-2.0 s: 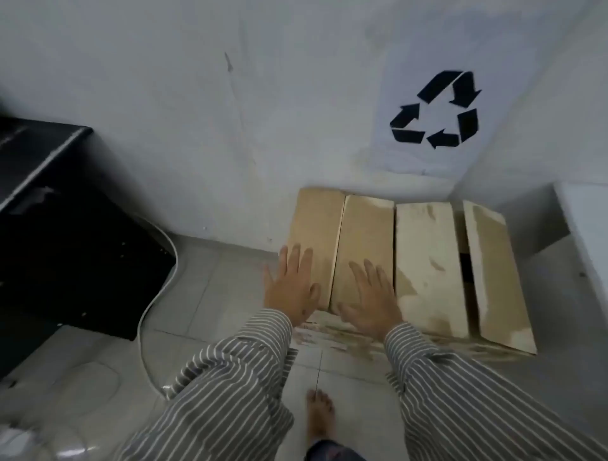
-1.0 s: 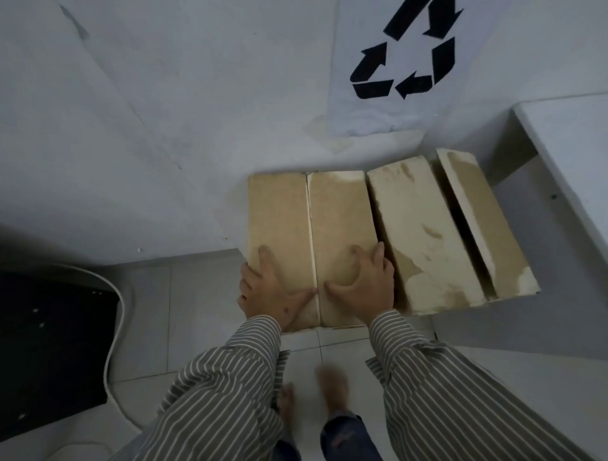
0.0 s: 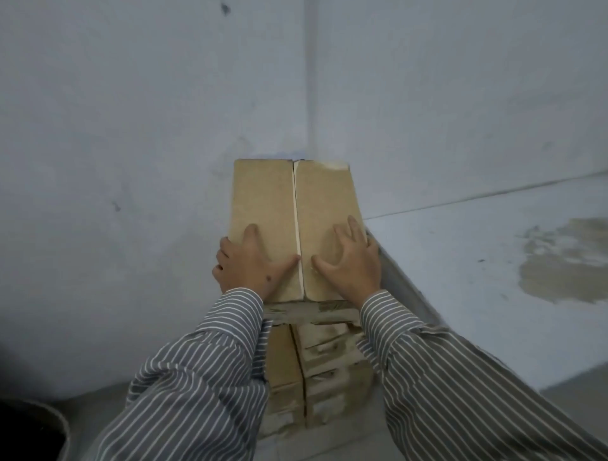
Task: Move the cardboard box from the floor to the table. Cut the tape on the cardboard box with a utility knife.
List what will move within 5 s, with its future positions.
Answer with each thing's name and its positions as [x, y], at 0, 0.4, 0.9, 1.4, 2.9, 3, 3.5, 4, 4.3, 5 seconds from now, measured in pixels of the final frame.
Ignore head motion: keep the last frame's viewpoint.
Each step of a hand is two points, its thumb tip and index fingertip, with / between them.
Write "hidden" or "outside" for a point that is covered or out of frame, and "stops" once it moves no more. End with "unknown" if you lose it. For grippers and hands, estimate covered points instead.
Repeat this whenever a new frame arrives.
brown cardboard box: [298, 238] [484, 227] [590, 211] [606, 210] [597, 197] [599, 190] outside [589, 180] [582, 181] [574, 194]
left hand: [298, 253]/[253, 229] [477, 231]/[435, 205] [583, 210]/[543, 194] [599, 209]/[565, 203] outside/[596, 194] outside/[598, 181] [592, 177]/[568, 181] [600, 178]/[552, 186] [586, 170]/[540, 191] [553, 209]/[532, 197]
right hand: [312, 252]/[335, 220] [510, 243]/[531, 213] outside outside outside/[607, 219] outside outside outside/[600, 184] outside/[598, 192] outside/[607, 192]

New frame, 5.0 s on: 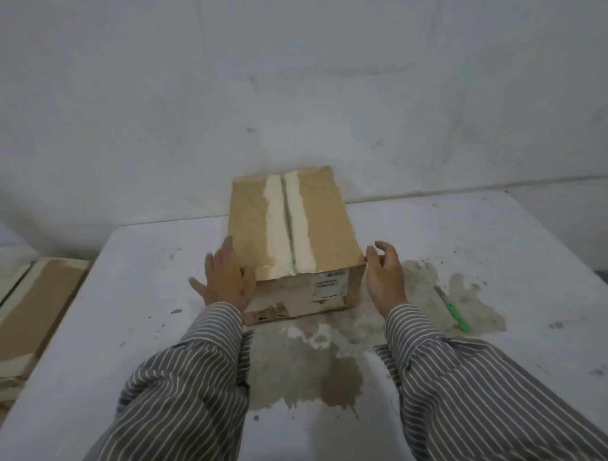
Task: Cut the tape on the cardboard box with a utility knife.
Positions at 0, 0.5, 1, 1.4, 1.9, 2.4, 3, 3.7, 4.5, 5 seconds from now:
green utility knife: [452, 310] [446, 302] [406, 258] [300, 167] [284, 178] [282, 181] [280, 184] [287, 207] [300, 248] [315, 288]
left hand: [243, 265]/[230, 240] [295, 247]/[285, 226] [290, 241]/[284, 217] [270, 199]/[267, 180] [274, 193]/[266, 174] [274, 197]/[270, 178] [275, 198]/[271, 179] [280, 227]/[271, 205] [282, 257]/[270, 232] [279, 255]/[270, 231]
right hand: [372, 246]/[372, 242] [448, 313]/[456, 303] [406, 266]/[408, 265] [305, 169]/[303, 170] [290, 179]/[286, 177] [285, 179]/[283, 182] [286, 187]/[286, 192] [295, 209]/[295, 219] [301, 249]/[302, 255] [312, 286]/[310, 292]

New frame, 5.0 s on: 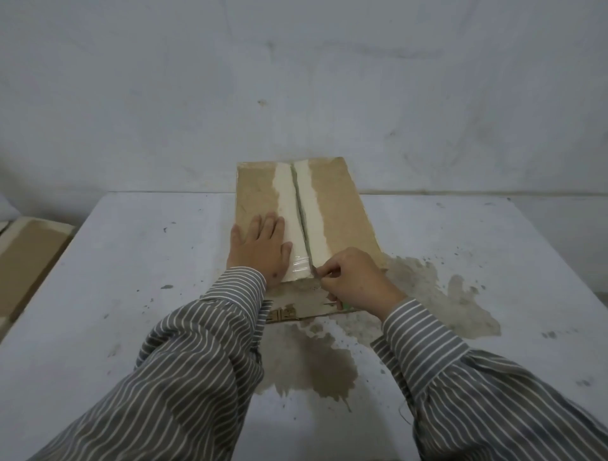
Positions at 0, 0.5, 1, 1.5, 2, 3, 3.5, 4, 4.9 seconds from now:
brown cardboard box: [306, 240] [304, 239] [305, 239] [304, 238] [305, 239] [282, 245] [274, 241] [252, 247] [251, 249]
green utility knife: [325, 277] [339, 272] [328, 276] [367, 252] [312, 272] [374, 267] [371, 185] [387, 220] [362, 225]
left hand: [287, 239]/[278, 213] [285, 239]/[278, 213] [286, 239]/[278, 213] [285, 239]/[279, 212] [285, 240]/[278, 213] [309, 236]/[277, 211] [303, 240]/[275, 207] [330, 226]/[316, 195] [331, 227]/[317, 196]
right hand: [321, 274]/[318, 280] [331, 269]/[329, 269] [325, 278]/[329, 280] [347, 247]/[344, 246] [310, 270]/[308, 272] [350, 242]/[354, 250] [365, 177]/[370, 191] [372, 212]/[373, 216] [343, 219]/[345, 220]

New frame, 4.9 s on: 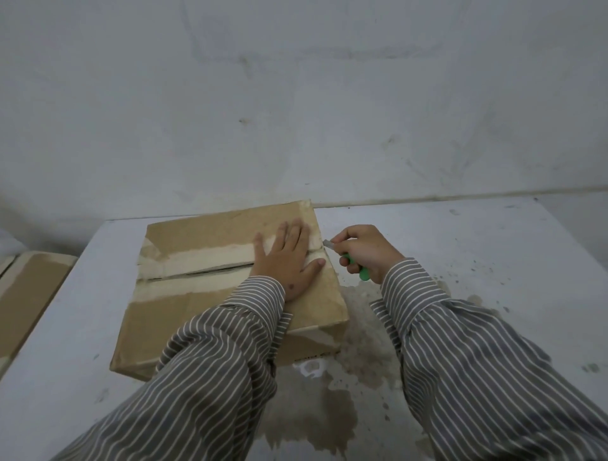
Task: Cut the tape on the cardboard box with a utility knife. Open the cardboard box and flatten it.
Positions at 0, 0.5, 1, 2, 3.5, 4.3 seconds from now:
brown cardboard box: [233, 285] [233, 287] [232, 288] [234, 288] [266, 270] [267, 272]
green utility knife: [348, 259] [370, 292] [346, 261] [409, 314] [419, 336] [419, 336]
left hand: [320, 256]/[305, 221] [322, 259]/[307, 224] [320, 259]/[307, 224] [325, 262]/[312, 226] [275, 310]/[272, 253] [277, 316]/[272, 255]
right hand: [332, 246]/[334, 248] [350, 280]/[345, 277] [330, 237]/[332, 239] [388, 296]/[382, 295] [307, 273]/[314, 260] [301, 287]/[316, 264]

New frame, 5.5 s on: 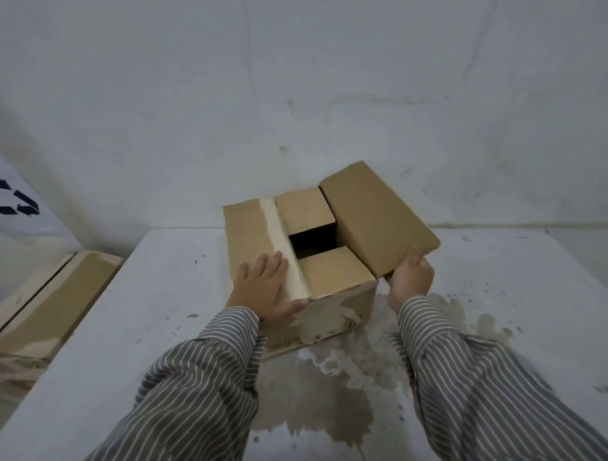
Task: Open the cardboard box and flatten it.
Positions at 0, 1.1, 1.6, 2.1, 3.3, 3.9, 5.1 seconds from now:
brown cardboard box: [309, 266] [308, 266] [285, 265] [284, 267] [310, 297] [315, 296] [281, 281]
left hand: [309, 301]/[286, 253] [295, 269]/[294, 253] [212, 285]/[200, 273] [235, 283]/[215, 266] [266, 288]/[239, 244] [204, 282]/[194, 290] [235, 239]/[244, 220]
right hand: [417, 243]/[396, 249] [346, 269]/[353, 243] [286, 264]/[293, 242] [300, 236]/[307, 244] [296, 206]/[307, 179] [250, 249]/[266, 224] [246, 246]/[267, 220]

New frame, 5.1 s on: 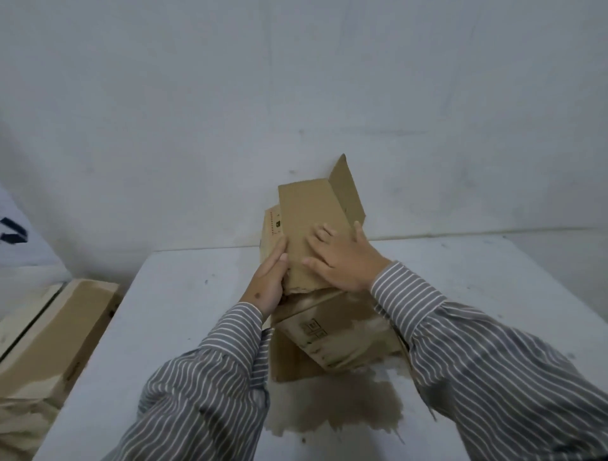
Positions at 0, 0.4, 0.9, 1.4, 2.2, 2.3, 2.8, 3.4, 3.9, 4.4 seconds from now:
brown cardboard box: [328, 285] [362, 285] [359, 291] [375, 288] [376, 289] [375, 289] [371, 283] [364, 265] [334, 314] [328, 329]
left hand: [286, 251]/[285, 234] [322, 236]/[324, 220] [278, 280]/[293, 304] [330, 227]/[336, 208] [348, 283]/[322, 252] [340, 287]/[309, 270] [375, 317]/[371, 277] [359, 298]/[348, 263] [329, 328]/[307, 326] [324, 316]/[309, 300]
right hand: [301, 256]/[307, 233] [351, 260]/[344, 226] [366, 267]/[356, 232] [375, 244]/[385, 210] [387, 246]/[391, 211] [385, 241]/[389, 209] [373, 231]/[383, 199] [374, 270]/[378, 241] [344, 318]/[338, 294] [329, 313]/[328, 294]

